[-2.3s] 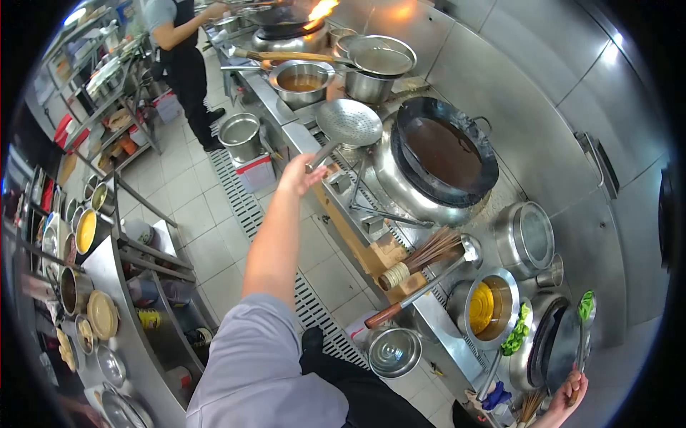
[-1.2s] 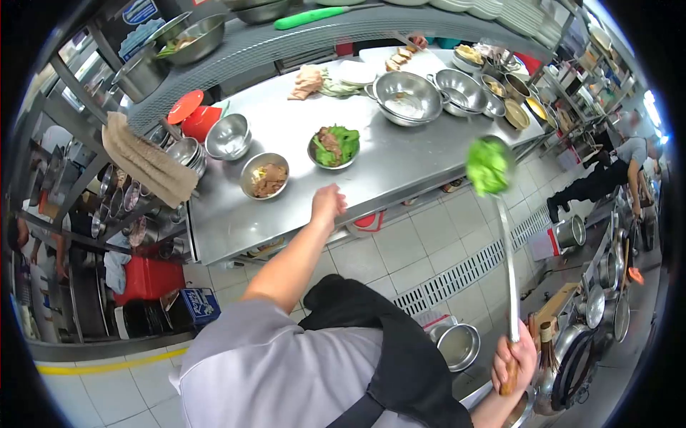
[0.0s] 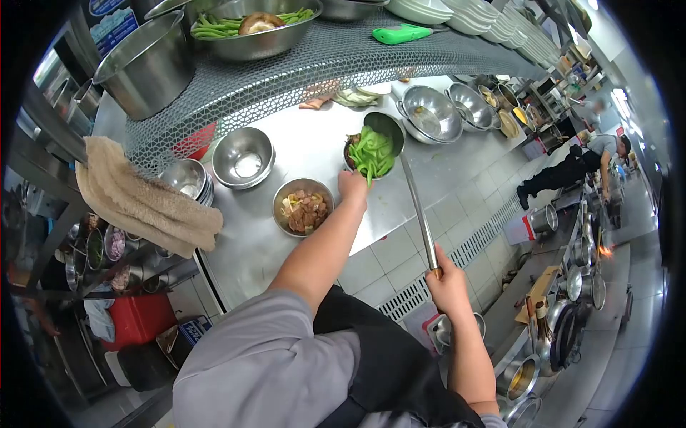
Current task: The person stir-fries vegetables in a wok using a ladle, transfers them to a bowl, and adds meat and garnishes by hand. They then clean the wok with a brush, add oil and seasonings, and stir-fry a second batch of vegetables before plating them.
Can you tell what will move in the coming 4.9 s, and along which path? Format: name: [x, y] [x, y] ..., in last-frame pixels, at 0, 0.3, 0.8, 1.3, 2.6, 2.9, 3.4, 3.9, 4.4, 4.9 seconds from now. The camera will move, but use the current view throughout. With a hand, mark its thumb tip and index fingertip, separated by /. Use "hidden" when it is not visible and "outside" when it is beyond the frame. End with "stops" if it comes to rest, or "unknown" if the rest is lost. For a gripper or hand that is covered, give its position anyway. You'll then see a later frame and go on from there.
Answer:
long steel ladle with wooden handle: [413, 187] [412, 182] [458, 213] [469, 261] outside outside outside outside outside outside
blue cloth: [451, 425] [451, 425] [451, 425] [451, 425] outside [445, 426] outside outside outside outside
left hand: [359, 169]/[359, 173] [359, 174]/[362, 176] [384, 204]/[383, 199] [404, 194]/[403, 195] outside outside/[447, 427] outside outside outside outside
right hand: [431, 273]/[437, 246] [434, 268]/[441, 238] [454, 295]/[460, 270] [452, 338]/[462, 316] outside outside outside outside outside outside

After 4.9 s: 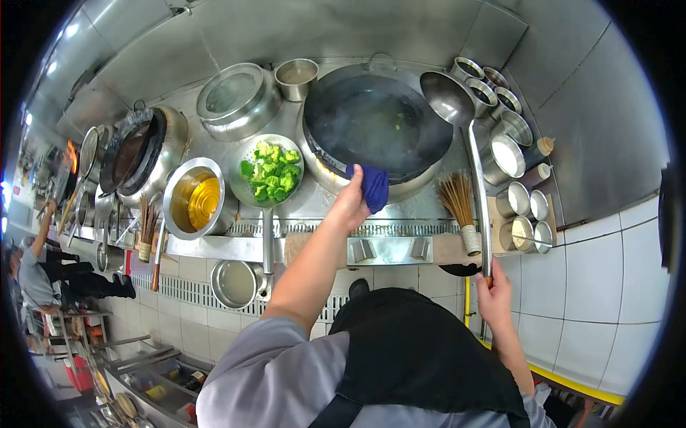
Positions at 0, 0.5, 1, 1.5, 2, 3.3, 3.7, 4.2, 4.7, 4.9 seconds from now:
long steel ladle with wooden handle: [475, 160] [434, 202] [424, 216] [436, 222] [441, 216] [361, 121] [224, 208] [242, 181] [445, 147] [458, 155]
blue cloth: [373, 188] [388, 189] [373, 209] [374, 215] [380, 211] [390, 182] [362, 193] [320, 234] [320, 242] [320, 242]
left hand: [350, 167]/[372, 174] [383, 173]/[382, 173] [359, 187]/[358, 184] [357, 195]/[354, 188] [362, 190]/[358, 183] [388, 169]/[393, 171] [373, 189]/[378, 192] [330, 247]/[316, 238] [364, 224]/[351, 201] [381, 223]/[377, 197]
right hand: [480, 277]/[487, 259] [460, 294]/[466, 275] [465, 309]/[467, 289] [471, 309]/[474, 288] [475, 303]/[477, 281] [430, 227]/[417, 201] [268, 229]/[274, 228] [302, 206]/[291, 207] [465, 215]/[462, 209] [471, 221]/[470, 217]

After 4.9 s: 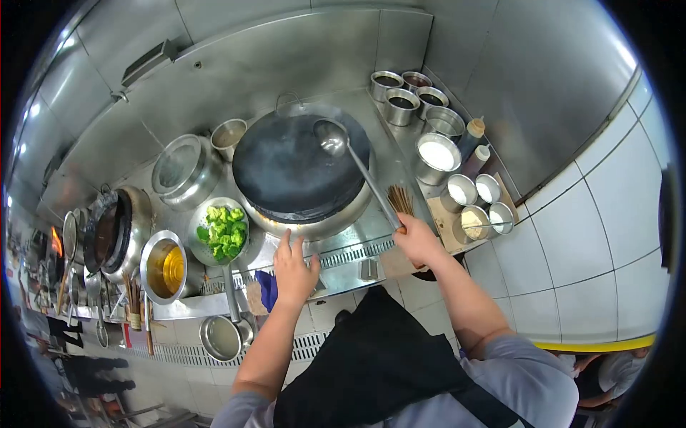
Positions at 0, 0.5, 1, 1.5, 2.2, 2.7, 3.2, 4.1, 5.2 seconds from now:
long steel ladle with wooden handle: [364, 173] [457, 140] [458, 135] [460, 134] [417, 153] [461, 141] [456, 131] outside outside
left hand: [312, 257]/[300, 235] [331, 235]/[320, 205] [330, 239]/[320, 207] [333, 217]/[323, 208] [342, 206]/[329, 208] [308, 288]/[300, 284] [299, 331]/[292, 328] outside outside
right hand: [396, 232]/[396, 227] [454, 166]/[456, 171] [467, 141]/[468, 143] [481, 145]/[474, 150] [447, 202]/[441, 196] [466, 158]/[465, 163] [492, 158]/[480, 158] [419, 412]/[418, 410] outside

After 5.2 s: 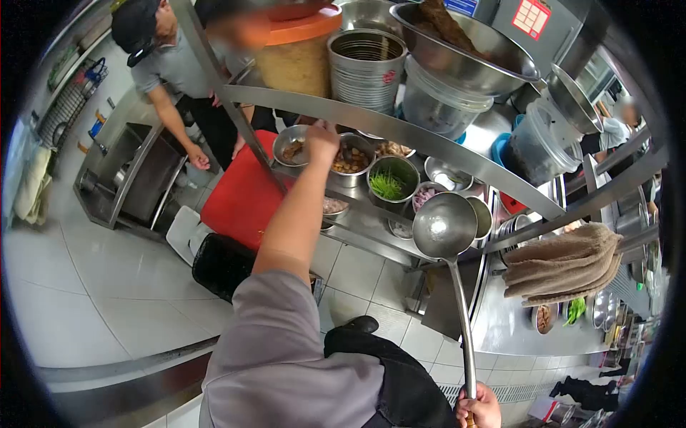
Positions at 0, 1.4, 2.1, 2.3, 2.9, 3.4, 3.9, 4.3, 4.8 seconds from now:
long steel ladle with wooden handle: [460, 300] [392, 294] [459, 344] [499, 392] outside outside outside outside outside
golden garlic cloves: hidden [354, 239] [426, 271] [489, 309] outside outside stops
left hand: [337, 127]/[330, 129] [348, 206]/[342, 206] [327, 150]/[306, 159] [411, 222]/[384, 228] [477, 419]/[477, 409] outside outside outside outside
right hand: [461, 393]/[460, 392] [430, 364]/[427, 363] outside outside outside outside outside outside outside

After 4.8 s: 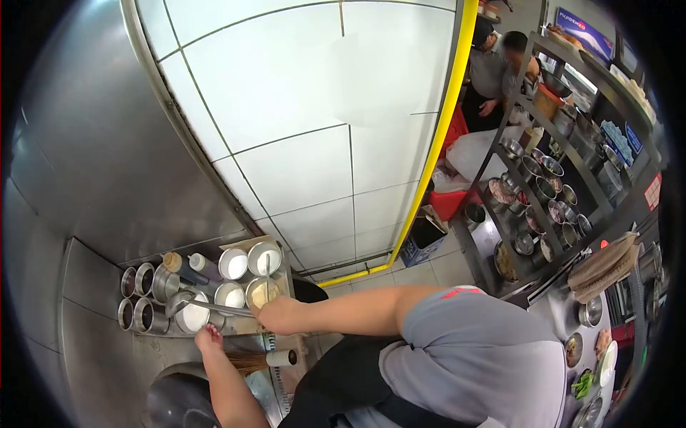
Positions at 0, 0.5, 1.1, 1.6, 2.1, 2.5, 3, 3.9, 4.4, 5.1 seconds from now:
long steel ladle with wooden handle: [214, 307] [221, 307] [222, 309] [217, 311] [213, 309] [205, 305] [207, 305] [210, 300] [206, 297] [198, 408]
left hand: [203, 325]/[207, 323] [202, 326]/[205, 324] [202, 327]/[205, 325] [207, 326]/[208, 323] [221, 320]/[224, 323] [211, 322]/[213, 323] [209, 326]/[212, 325] [203, 330]/[207, 328] [213, 337]/[218, 337] outside/[324, 426]
right hand: [275, 322]/[261, 311] [273, 318]/[266, 310] [276, 319]/[265, 310] [273, 313]/[264, 306] [271, 309]/[255, 297] [265, 302]/[249, 292] [266, 303]/[251, 291] [254, 299]/[254, 300] [247, 285]/[244, 290] [213, 390]/[217, 392]

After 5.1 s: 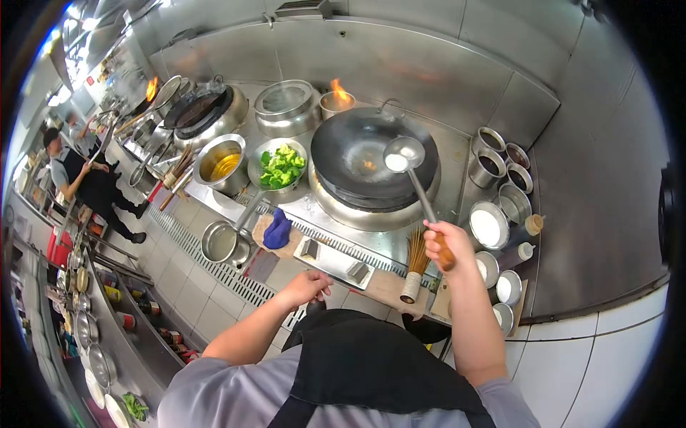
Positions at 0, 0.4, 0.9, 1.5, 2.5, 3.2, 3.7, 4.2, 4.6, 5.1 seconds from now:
long steel ladle with wooden handle: [420, 193] [374, 179] [374, 179] [374, 176] [393, 175] [379, 182] [412, 184] [365, 157] [405, 179] [412, 170]
blue cloth: [278, 230] [278, 230] [278, 230] [278, 230] [278, 230] [278, 230] [278, 230] [278, 230] [282, 222] [295, 210]
large perforated steel strainer with long handle: [277, 167] [277, 167] [277, 167] [277, 167] [276, 166] [311, 124] [276, 112] [273, 164] [273, 158] [273, 158]
broccoli florets: [281, 168] [281, 168] [281, 168] [281, 168] [278, 166] [307, 125] [366, 154] [351, 156] [349, 156] [365, 147]
left hand: [327, 282]/[330, 285] [311, 264]/[315, 269] [361, 207]/[354, 207] [344, 200]/[341, 190] [260, 215]/[258, 217] [266, 194]/[266, 187] [248, 189]/[247, 181] [256, 213]/[256, 216] [287, 235]/[277, 229] [288, 194]/[310, 196]
right hand: [433, 223]/[428, 224] [378, 219]/[380, 218] [387, 223]/[387, 222] [389, 217]/[386, 213] [398, 222]/[397, 220] [388, 220]/[388, 222] [409, 242]/[417, 230] [385, 208]/[383, 198] [460, 247]/[457, 218] [409, 225]/[419, 216]

